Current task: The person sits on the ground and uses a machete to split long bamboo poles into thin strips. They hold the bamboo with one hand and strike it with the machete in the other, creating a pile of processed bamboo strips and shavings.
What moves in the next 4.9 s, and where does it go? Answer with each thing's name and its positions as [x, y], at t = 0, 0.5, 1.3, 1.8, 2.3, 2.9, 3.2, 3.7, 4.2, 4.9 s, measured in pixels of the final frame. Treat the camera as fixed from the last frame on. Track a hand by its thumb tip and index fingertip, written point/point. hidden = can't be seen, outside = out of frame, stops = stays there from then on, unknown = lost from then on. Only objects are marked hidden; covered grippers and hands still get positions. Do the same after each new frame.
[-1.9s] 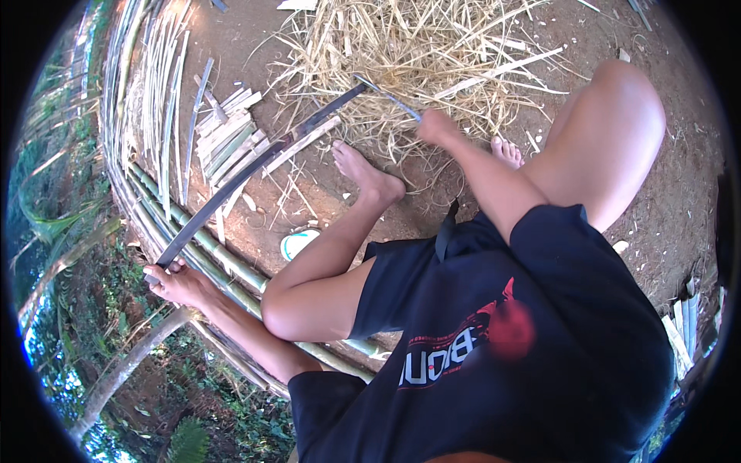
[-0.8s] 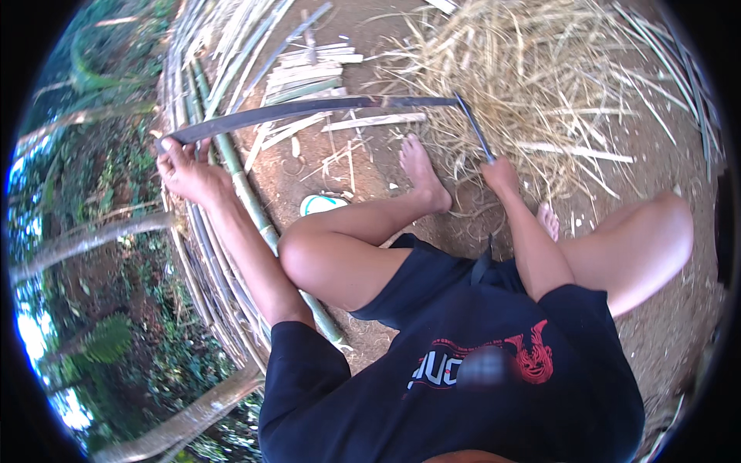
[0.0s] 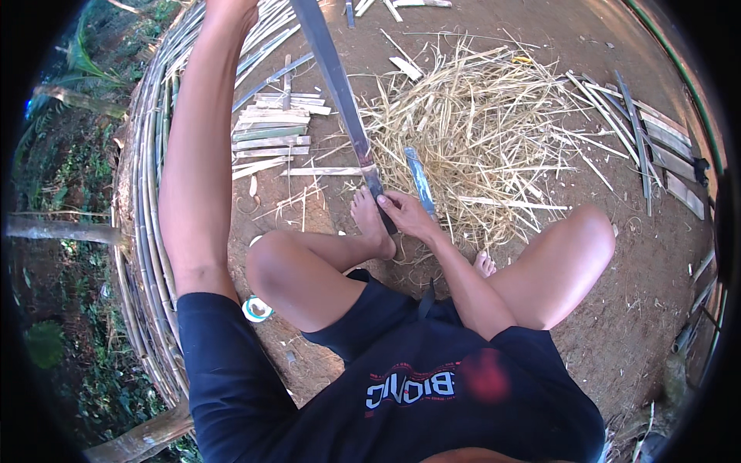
dark-skinned bamboo strip: [343, 102] [414, 168] [413, 152] [401, 125] [295, 97] [267, 117] [279, 116] [347, 243] [387, 263] [355, 247]
machete with reddish handle: [421, 188] [421, 188] [421, 188] [421, 188] [424, 191] [420, 183] [402, 152] [401, 159] [428, 170] [388, 185]
left hand: outside [387, 153]/[394, 132] [376, 130]/[384, 118] [389, 165]/[408, 156] [197, 82]/[209, 71] [152, 105]/[190, 76] [157, 109]/[218, 80] [304, 367]/[337, 330] [388, 400]/[390, 364] [329, 375]/[356, 341]
right hand: [381, 198]/[377, 196] [412, 195]/[408, 207] [427, 164]/[416, 172] [417, 159]/[407, 161] [431, 237]/[444, 220] [424, 203]/[426, 210] [403, 212]/[413, 205] [407, 218]/[415, 219] [429, 226]/[437, 227] [405, 249]/[416, 253]

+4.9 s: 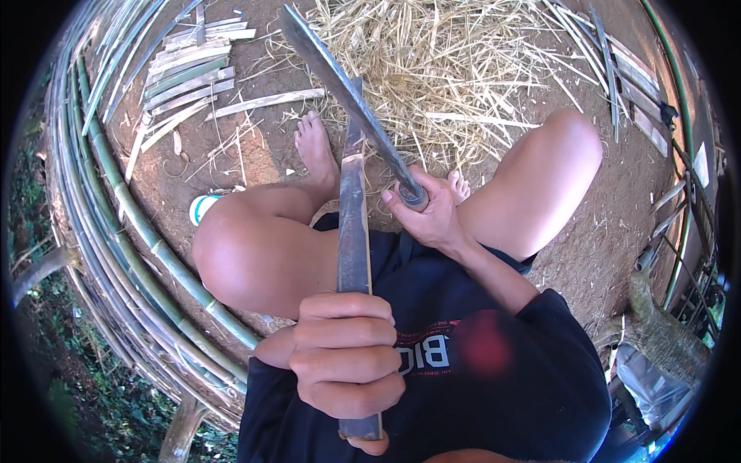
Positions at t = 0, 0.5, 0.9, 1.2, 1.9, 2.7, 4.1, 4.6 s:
dark-skinned bamboo strip: [353, 237] [348, 230] [353, 232] [348, 234] [352, 234] [277, 179] [373, 232] [250, 153]
machete with reddish handle: [364, 118] [352, 113] [336, 128] [317, 144] [354, 132] [359, 106] [401, 106] [292, 96]
left hand: [395, 442]/[397, 375] [363, 453]/[383, 377] [374, 447]/[387, 377] [365, 458]/[376, 383] [357, 451]/[371, 378] [177, 402]/[219, 340] [389, 407]/[384, 350] [98, 330]/[154, 281]
right hand: [386, 193]/[400, 196] [375, 188]/[392, 193] [375, 188]/[387, 191] [377, 189]/[388, 190] [385, 184]/[394, 181] [388, 137]/[383, 131] [405, 133]/[409, 133] [327, 151]/[331, 145]

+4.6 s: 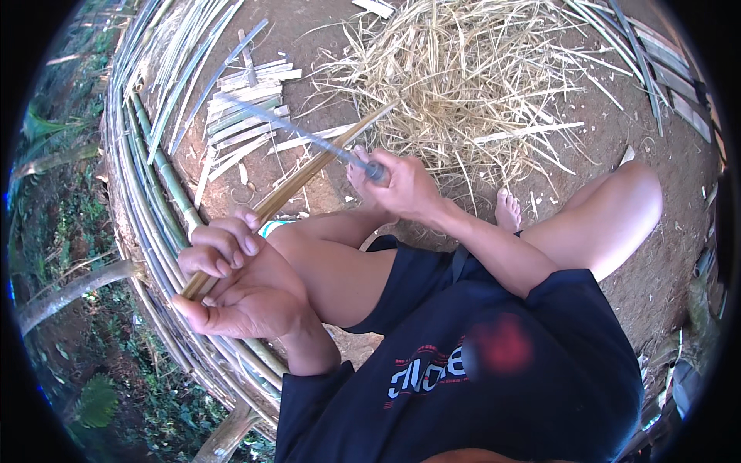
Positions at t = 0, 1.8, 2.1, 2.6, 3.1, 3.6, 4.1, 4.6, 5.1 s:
dark-skinned bamboo strip: [289, 188] [299, 176] [296, 181] [300, 175] [296, 180] [296, 175] [294, 182] [298, 186] [283, 191]
machete with reddish handle: [318, 141] [435, 121] [371, 124] [390, 124] [364, 133] [352, 131] [357, 124] [363, 132] [382, 112]
left hand: [170, 304]/[219, 275] [165, 300]/[200, 272] [167, 301]/[197, 275] [166, 296]/[196, 272] [164, 301]/[193, 277] [166, 293]/[194, 271] [172, 307]/[203, 284] [175, 307]/[204, 284] [167, 297]/[191, 276]
right hand: [372, 178]/[376, 172] [450, 144]/[448, 143] [399, 154]/[396, 150] [416, 152]/[410, 147] [403, 161]/[398, 154] [391, 153]/[392, 154] [388, 145]/[388, 144] [402, 152]/[395, 143] [407, 141]/[406, 138]

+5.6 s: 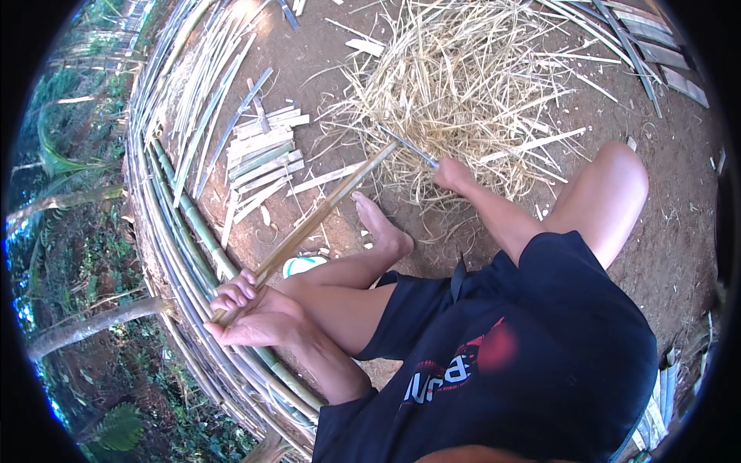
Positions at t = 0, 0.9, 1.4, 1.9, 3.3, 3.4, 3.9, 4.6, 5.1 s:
dark-skinned bamboo strip: [303, 230] [321, 245] [319, 237] [313, 231] [310, 230] [308, 235] [342, 252] [342, 259] [295, 193]
machete with reddish handle: [419, 153] [336, 218] [404, 171] [415, 163] [416, 156] [420, 163] [436, 158] [436, 157] [376, 165]
left hand: [205, 324]/[231, 309] [236, 358]/[278, 349] [224, 348]/[265, 343] [214, 335]/[251, 335] [210, 323]/[232, 322] [213, 327]/[238, 328] [292, 380]/[307, 360] [292, 383]/[315, 361] [194, 238]/[203, 217]
right hand: [440, 175]/[440, 174] [386, 230]/[393, 228] [426, 201]/[424, 197] [433, 188]/[435, 186] [429, 179]/[431, 178] [430, 188]/[432, 189] [446, 183]/[449, 180] [447, 184]/[451, 179] [396, 182]/[393, 174]

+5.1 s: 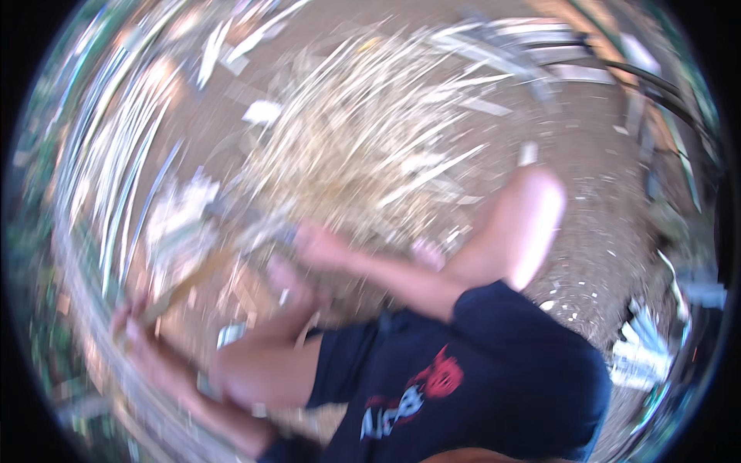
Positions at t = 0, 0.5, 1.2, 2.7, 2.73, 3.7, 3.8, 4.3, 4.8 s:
dark-skinned bamboo strip: [204, 271] [218, 265] [212, 306] stops
machete with reddish handle: [278, 231] [285, 234] [244, 278] [263, 267] [263, 253] [268, 246] [255, 267] [282, 235] [322, 215]
left hand: [125, 322]/[129, 302] [141, 338]/[121, 331] [164, 374]/[162, 361] [166, 380]/[165, 374] [167, 382]/[166, 374] [165, 378]/[168, 373] [166, 384]/[169, 379] [159, 376]/[162, 371] [158, 380]/[165, 371]
right hand: [299, 244]/[295, 236] [313, 253]/[317, 249] [307, 294]/[312, 285] [315, 271]/[315, 270] [317, 269]/[318, 267] [318, 257]/[319, 258] [314, 266]/[316, 267] [326, 248]/[326, 249] [345, 231]/[346, 231]

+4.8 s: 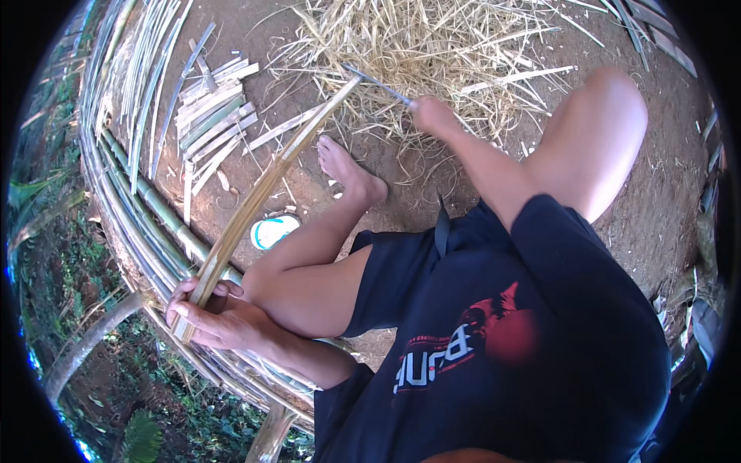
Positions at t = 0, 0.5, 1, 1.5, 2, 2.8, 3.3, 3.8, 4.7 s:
dark-skinned bamboo strip: [255, 200] [192, 248] [144, 367] [180, 77] hidden hidden hidden hidden hidden
left hand: [173, 308]/[183, 291] [177, 336]/[174, 310] [121, 355]/[128, 333] [67, 250]/[66, 217] [333, 28]/[353, 22] outside outside outside [413, 33]/[413, 24]
right hand: [415, 117]/[415, 116] [415, 117]/[419, 113] [369, 150]/[353, 117] [340, 109]/[363, 104] outside outside outside outside unknown

